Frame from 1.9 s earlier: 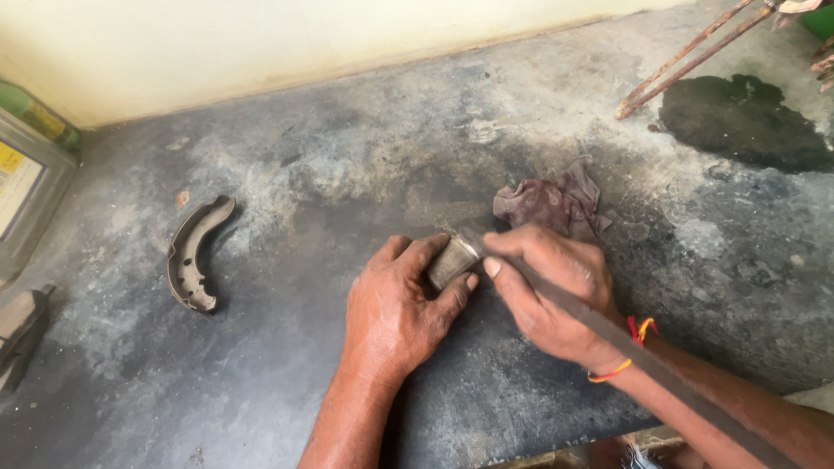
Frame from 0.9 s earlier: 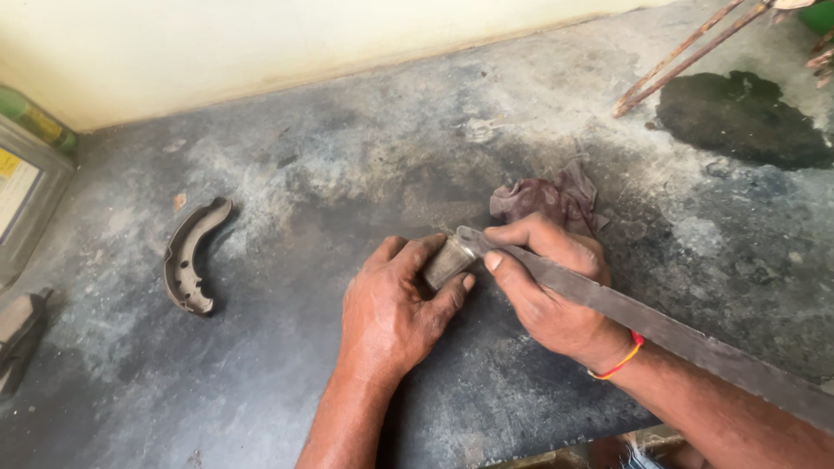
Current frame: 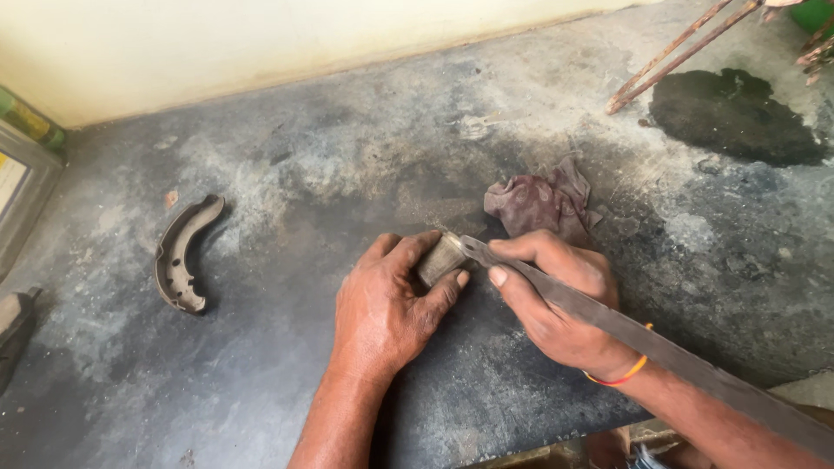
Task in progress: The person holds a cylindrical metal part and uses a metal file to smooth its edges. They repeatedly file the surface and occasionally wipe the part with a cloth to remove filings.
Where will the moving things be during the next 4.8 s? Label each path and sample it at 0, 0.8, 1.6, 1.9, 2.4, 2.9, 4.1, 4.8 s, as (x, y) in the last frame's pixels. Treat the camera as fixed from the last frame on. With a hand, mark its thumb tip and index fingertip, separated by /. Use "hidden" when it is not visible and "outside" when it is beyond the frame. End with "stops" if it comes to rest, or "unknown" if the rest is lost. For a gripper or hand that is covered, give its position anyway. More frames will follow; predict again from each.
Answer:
cylindrical metal part: (440, 259) (442, 261) (383, 233) (407, 234) (434, 251) stops
long flat metal file blade: (649, 345) (605, 358) (512, 378) (480, 380) stops
dirty maroon cloth: (541, 206) (541, 206) (541, 206) (541, 206) (513, 221) (453, 220) (444, 220) (445, 248)
left hand: (464, 282)/(434, 237) (463, 281)/(433, 236) (404, 252)/(368, 210) (425, 259)/(395, 212) (453, 278)/(426, 226) (449, 275)/(425, 228) stops
right hand: (498, 267)/(499, 250) (485, 272)/(485, 260) (479, 305)/(443, 288) (514, 227)/(514, 217) (524, 181)/(544, 202) (493, 247)/(502, 235) (448, 234)/(447, 233) (441, 223)/(446, 232)

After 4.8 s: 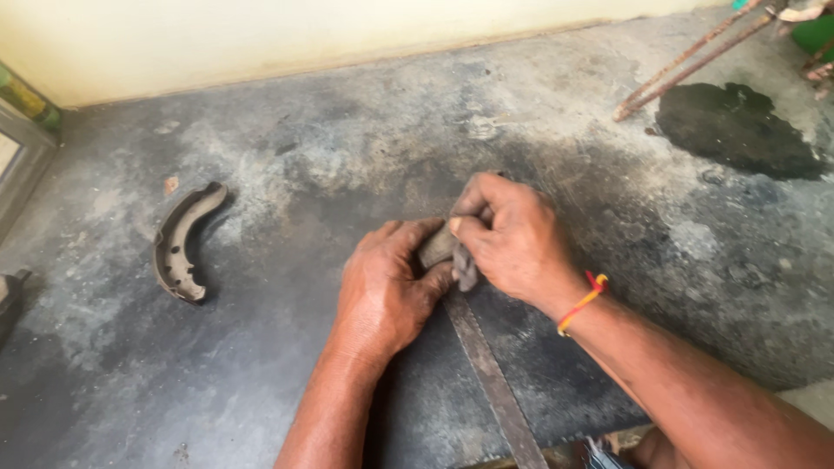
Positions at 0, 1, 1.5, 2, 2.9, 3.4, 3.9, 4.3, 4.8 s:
cylindrical metal part: (439, 245) (444, 244) (453, 245) (458, 253) (452, 245) (429, 237) stops
long flat metal file blade: (493, 378) (493, 378) (493, 378) (493, 378) (493, 378) (493, 378) (564, 358) (554, 367) (509, 369)
dirty maroon cloth: (467, 241) (481, 200) (502, 258) (508, 180) (495, 208) (525, 212) stops
left hand: (458, 271)/(441, 225) (468, 269)/(442, 227) (468, 276)/(445, 227) (471, 291)/(454, 230) (471, 278)/(447, 226) (448, 261)/(423, 218) (443, 268)/(416, 221) stops
right hand: (454, 218)/(459, 228) (459, 221)/(467, 223) (450, 197)/(455, 193) (495, 206)/(486, 188) (492, 280)/(492, 272) (474, 385)/(501, 341) (531, 309)/(550, 268) (512, 382)/(505, 336) (496, 380)/(481, 334)

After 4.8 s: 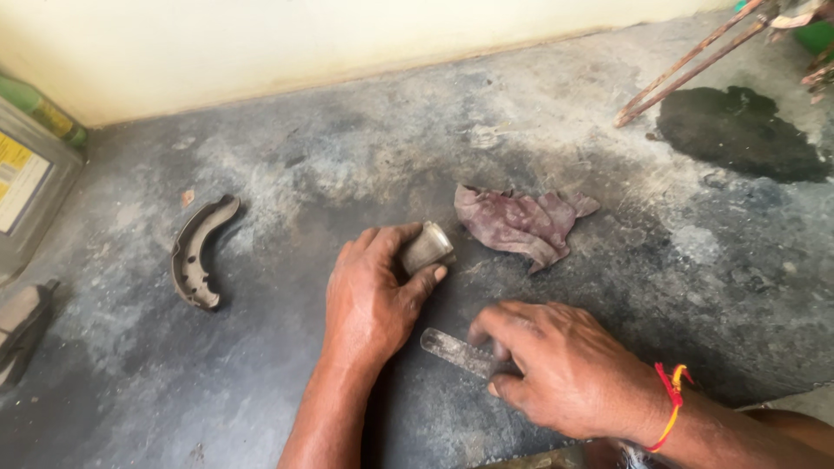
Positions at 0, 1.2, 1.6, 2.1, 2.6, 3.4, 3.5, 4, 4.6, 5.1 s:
cylindrical metal part: (426, 248) (429, 253) (436, 258) (441, 259) stops
long flat metal file blade: (508, 374) (593, 176) (543, 230) (622, 301) (601, 309) (607, 306) (608, 312) (599, 321) (617, 294) (618, 294)
left hand: (442, 275)/(415, 230) (449, 283)/(415, 231) (454, 285)/(422, 232) (455, 284)/(430, 239) stops
right hand: (498, 385)/(483, 340) (578, 182)/(562, 155) (512, 245)/(520, 245) (485, 255)/(484, 242) (478, 251)/(476, 240) (478, 248)/(474, 238) (479, 248)/(475, 240) (470, 241)/(468, 231) (481, 239)/(474, 236) (478, 236)/(471, 234)

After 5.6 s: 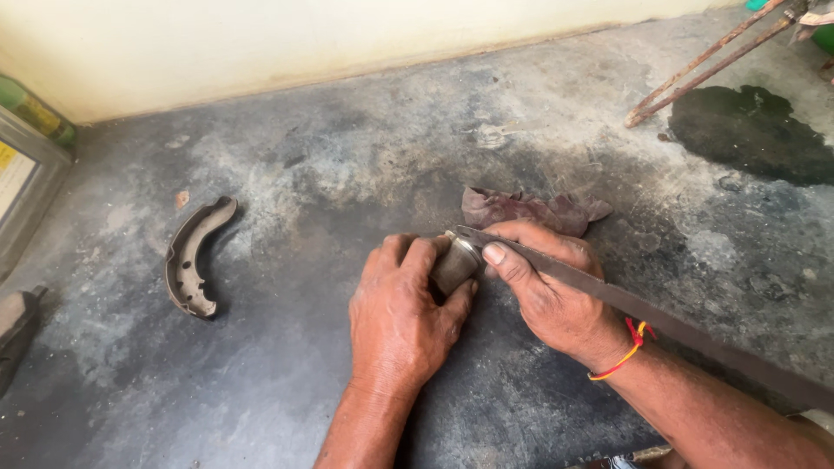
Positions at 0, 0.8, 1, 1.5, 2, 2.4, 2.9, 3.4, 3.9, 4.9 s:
long flat metal file blade: (646, 310) (648, 323) (650, 315) (650, 309) (652, 301) (657, 323) (653, 284) (651, 304) (653, 322) (659, 338)
right hand: (493, 246)/(485, 239) (495, 252)/(490, 242) (494, 250)/(491, 243) (497, 246)/(489, 241) (503, 251)/(503, 251) (491, 257)/(492, 256) (497, 248)/(494, 257) (502, 255)/(501, 267) (503, 261)/(501, 270) (505, 265)/(509, 270)

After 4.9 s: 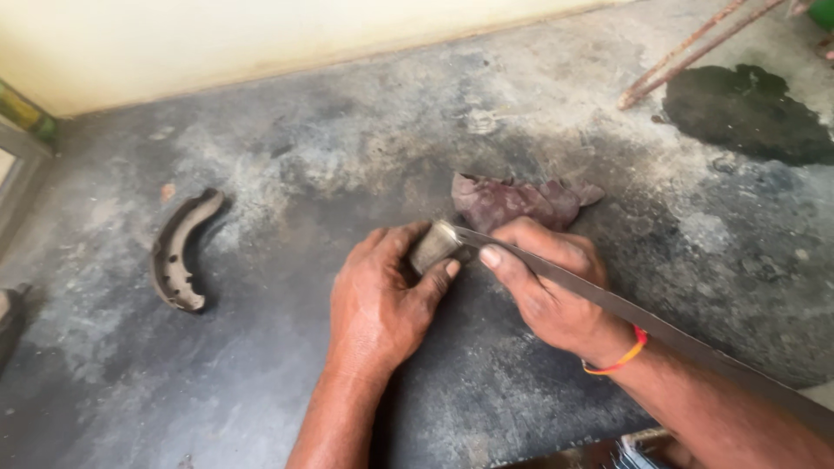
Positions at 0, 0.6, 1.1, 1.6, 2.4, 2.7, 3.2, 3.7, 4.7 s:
long flat metal file blade: (645, 320) (641, 322) (641, 319) (641, 316) (642, 319) (643, 316) (641, 319) (637, 319) (632, 294)
right hand: (490, 251)/(494, 256) (487, 254)/(492, 259) (488, 251)/(492, 257) (487, 247)/(490, 254) (488, 249)/(490, 253) (482, 241)/(486, 248) (476, 239)/(480, 242) (472, 234)/(476, 239) (475, 227)/(479, 237)

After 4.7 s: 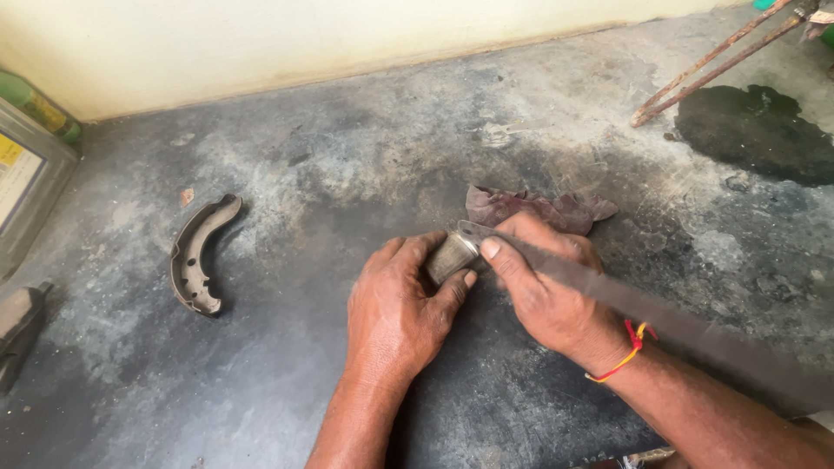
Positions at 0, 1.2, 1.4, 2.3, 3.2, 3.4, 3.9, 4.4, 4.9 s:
long flat metal file blade: (648, 310) (665, 302) (664, 303) (669, 303) (660, 297) (662, 313) (657, 353) (618, 359) (612, 356)
left hand: (470, 282)/(438, 236) (469, 290)/(432, 235) (465, 287)/(430, 235) (468, 285)/(428, 237) (466, 277)/(437, 232) (462, 277)/(434, 234) (461, 270)/(430, 231) stops
right hand: (491, 240)/(494, 249) (515, 234)/(512, 244) (514, 238)/(511, 246) (512, 243)/(509, 251) (496, 245)/(494, 261) (502, 255)/(503, 267) (495, 257)/(498, 259) (495, 268)/(502, 268) (497, 265)/(505, 267)

